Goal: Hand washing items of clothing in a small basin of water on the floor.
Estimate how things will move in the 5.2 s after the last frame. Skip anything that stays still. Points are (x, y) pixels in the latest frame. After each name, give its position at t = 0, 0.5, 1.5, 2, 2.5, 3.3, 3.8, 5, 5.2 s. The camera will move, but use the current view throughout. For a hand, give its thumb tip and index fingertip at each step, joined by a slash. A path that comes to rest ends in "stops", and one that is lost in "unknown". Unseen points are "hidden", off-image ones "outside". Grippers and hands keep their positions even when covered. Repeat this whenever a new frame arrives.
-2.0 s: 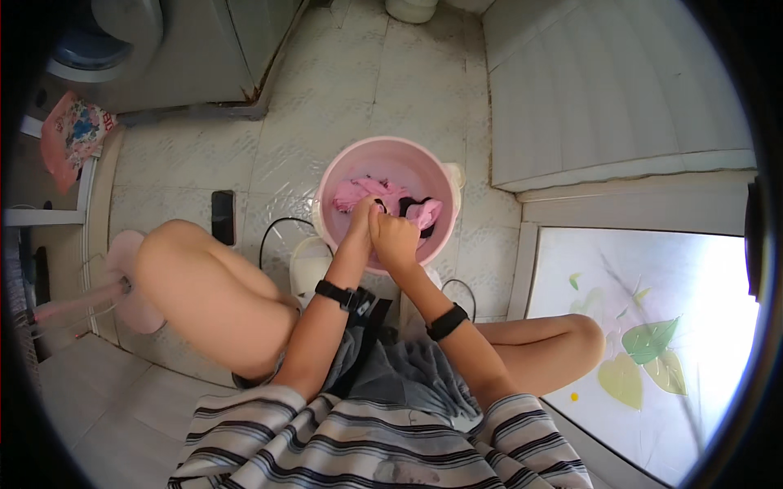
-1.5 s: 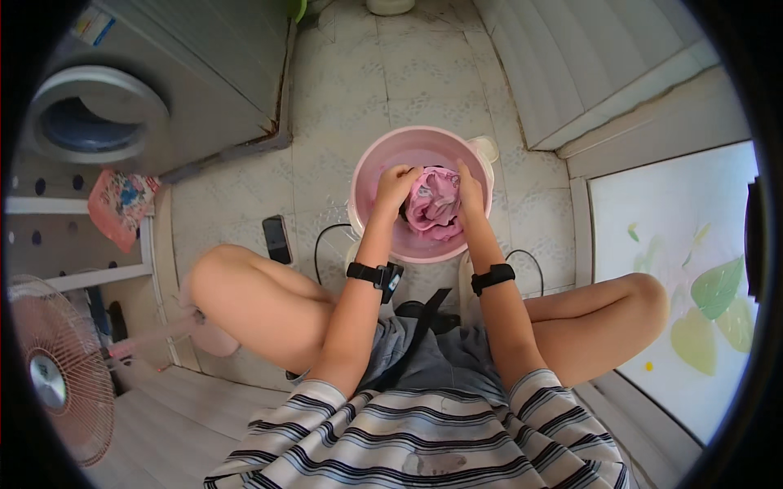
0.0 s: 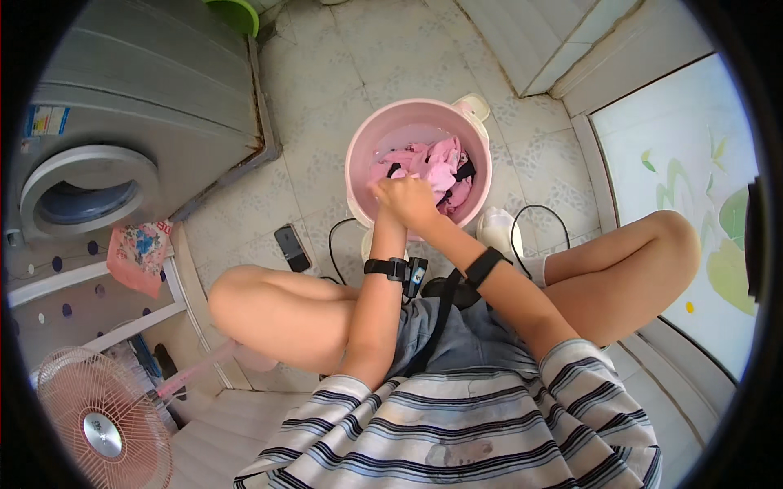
pink garment with black trim: (426, 171) (426, 169) (430, 171) (425, 179) (420, 173) (439, 163) (433, 164) stops
left hand: (408, 160)/(423, 154) (426, 167)/(443, 160) (415, 163)/(426, 165) (426, 161)/(438, 158) (385, 154)/(382, 149) (438, 171)/(430, 159) (393, 148)/(404, 149) (419, 173)/(424, 171) (413, 173)/(417, 169)
right hand: (391, 180)/(396, 177) (429, 173)/(431, 168) (404, 167)/(415, 172) (435, 152)/(439, 153) (441, 172)/(441, 162) (458, 114)/(455, 112) (441, 133)/(439, 134) (424, 184)/(429, 184) (426, 177)/(434, 184)

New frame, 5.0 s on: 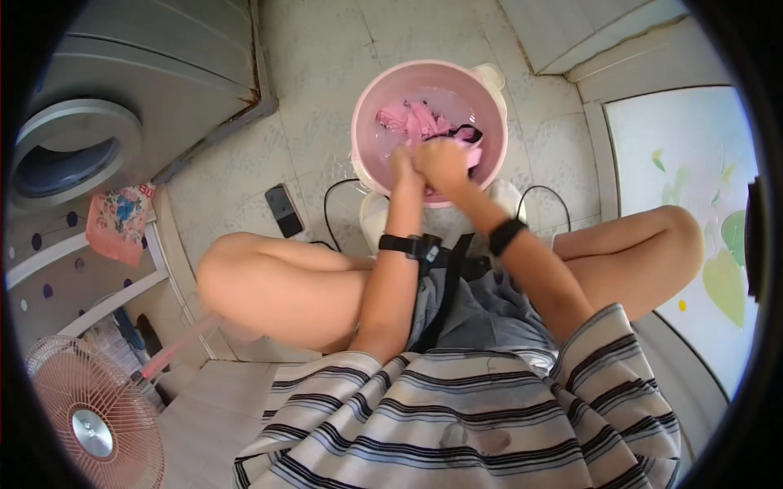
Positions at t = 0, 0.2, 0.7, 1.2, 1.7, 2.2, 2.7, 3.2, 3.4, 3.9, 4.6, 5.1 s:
pink garment with black trim: (428, 134) (426, 130) (427, 141) (428, 139) (426, 134) (408, 137) (417, 125) (437, 137) (434, 139) (418, 134) (427, 129) (429, 136)
left hand: (416, 138)/(423, 136) (410, 138)/(414, 134) (377, 107)/(379, 107) (424, 99)/(453, 100) (425, 132)/(422, 117) (395, 145)/(396, 139) (393, 113)/(411, 101) (404, 116)/(410, 117) (416, 115)/(424, 117) (372, 131)/(368, 127) (424, 114)/(429, 116) (413, 111)/(417, 112)
right hand: (423, 150)/(428, 150) (424, 143)/(433, 150) (451, 101)/(447, 99) (431, 100)/(398, 111) (509, 86)/(464, 80) (471, 125)/(456, 125) (444, 127)/(425, 132) (458, 120)/(442, 110) (445, 126)/(428, 124) (463, 125)/(459, 115) (458, 123)/(458, 99) (464, 123)/(462, 116)

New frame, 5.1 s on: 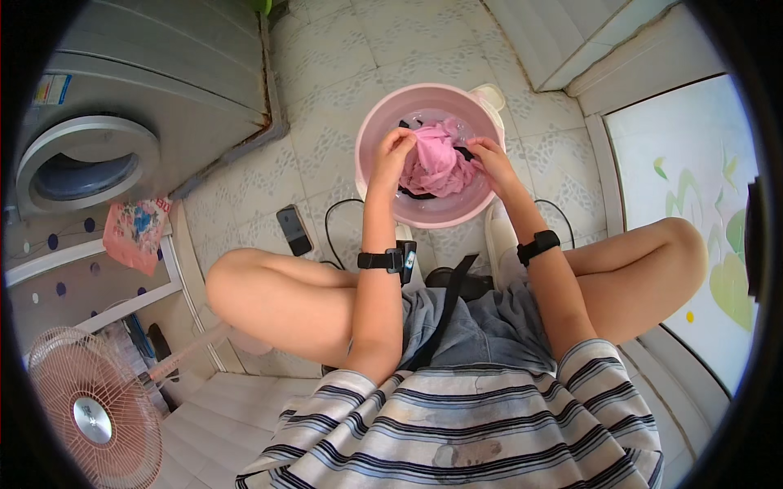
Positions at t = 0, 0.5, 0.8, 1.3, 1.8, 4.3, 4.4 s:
pink garment with black trim: (436, 159) (433, 153) (422, 163) (420, 163) (435, 168) (414, 165) (430, 156)
left hand: (419, 136)/(423, 136) (399, 114)/(408, 117) (380, 121)/(384, 135) (396, 172)/(388, 160) (414, 145)/(434, 139) (441, 159)/(450, 157) (441, 159)/(450, 157)
right hand: (471, 146)/(469, 139) (452, 143)/(443, 122) (464, 155)/(460, 154) (433, 198)/(423, 196) (445, 156)/(442, 136) (426, 158)/(444, 163) (427, 161)/(446, 167)

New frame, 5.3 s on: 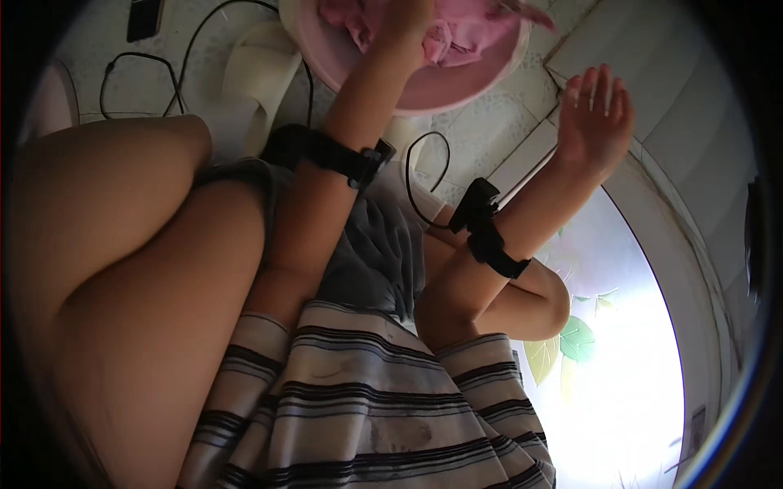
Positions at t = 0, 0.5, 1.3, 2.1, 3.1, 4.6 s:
pink garment with black trim: (443, 24) (440, 40) (448, 19) (428, 27) (408, 21) (433, 32)
left hand: outside outside (569, 48)/(561, 40) (449, 32)/(446, 2) (445, 42)/(451, 24) (468, 13)/(463, 16)
right hand: (626, 92)/(611, 73) (713, 179)/(710, 164) (463, 19)/(488, 9) (457, 42)/outside (514, 21)/(493, 13) (547, 36)/(516, 19)

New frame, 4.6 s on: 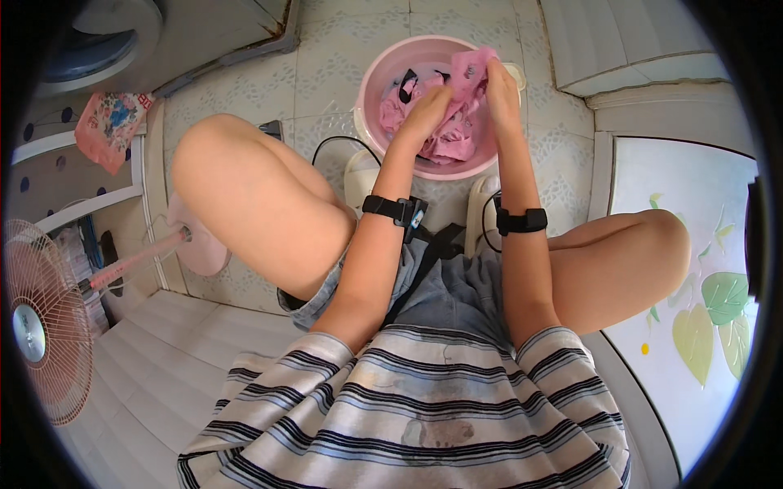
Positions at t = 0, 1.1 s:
left hand: (444, 86)/(452, 91) (446, 105)/(459, 109)
right hand: (488, 61)/(473, 68) (438, 103)/(445, 103)

